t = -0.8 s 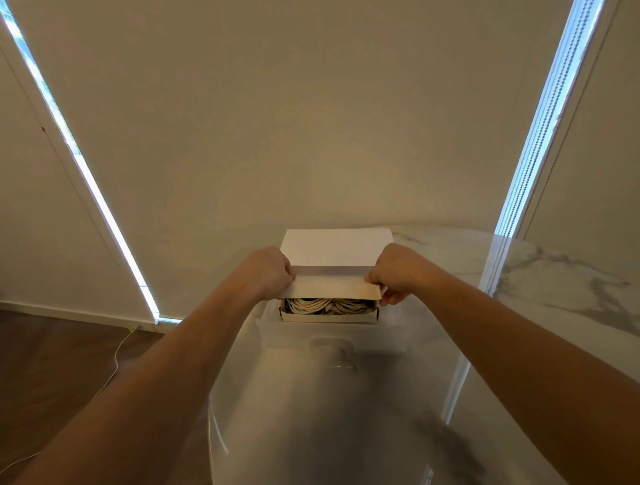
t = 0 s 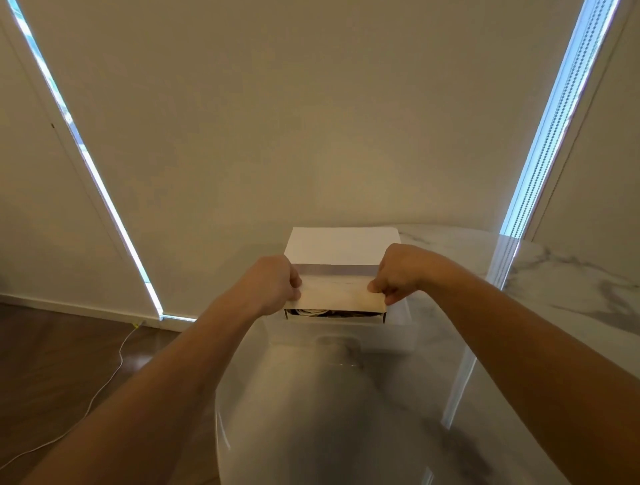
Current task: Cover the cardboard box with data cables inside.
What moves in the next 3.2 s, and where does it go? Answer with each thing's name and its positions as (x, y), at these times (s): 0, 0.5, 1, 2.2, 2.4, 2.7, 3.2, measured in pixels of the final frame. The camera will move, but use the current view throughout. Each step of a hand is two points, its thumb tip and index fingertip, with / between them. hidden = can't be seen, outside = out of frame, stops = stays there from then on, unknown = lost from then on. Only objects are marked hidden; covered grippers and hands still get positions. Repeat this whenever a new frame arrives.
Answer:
left hand: (295, 292)/(298, 282) (294, 297)/(296, 289) (285, 302)/(293, 310) (294, 306)/(300, 300) (295, 308)/(298, 303) (300, 308)/(299, 296) (292, 297)/(298, 297)
right hand: (373, 287)/(382, 288) (373, 296)/(378, 295) (373, 296)/(371, 287) (372, 314)/(382, 304) (372, 312)/(379, 299) (374, 310)/(382, 297) (377, 307)/(377, 290)

